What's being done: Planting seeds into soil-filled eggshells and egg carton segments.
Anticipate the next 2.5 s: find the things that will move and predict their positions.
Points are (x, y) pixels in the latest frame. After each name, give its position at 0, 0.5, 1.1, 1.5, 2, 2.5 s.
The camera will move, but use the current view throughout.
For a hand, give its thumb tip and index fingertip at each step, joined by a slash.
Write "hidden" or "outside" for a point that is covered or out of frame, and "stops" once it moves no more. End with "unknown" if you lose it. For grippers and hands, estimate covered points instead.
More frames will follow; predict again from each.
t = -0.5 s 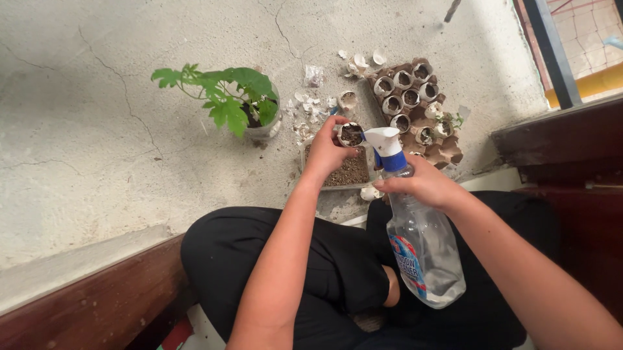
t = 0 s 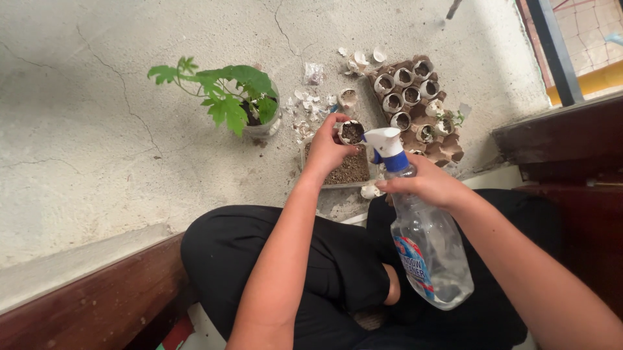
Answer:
clear spray bottle with white and blue nozzle: (423, 229) (421, 229) (425, 230) (426, 227) (492, 162) (516, 139)
soil-filled eggshell: (350, 132) (352, 133) (352, 132) (354, 130) (390, 108) (410, 115)
left hand: (357, 152)/(350, 121) (358, 153)/(351, 122) (359, 151)/(351, 120) (360, 150)/(353, 118) (393, 126)/(391, 92) (410, 128)/(414, 102)
right hand: (384, 185)/(383, 170) (384, 184)/(384, 173) (387, 186)/(387, 176) (394, 185)/(392, 168) (492, 140)/(492, 104) (518, 122)/(535, 85)

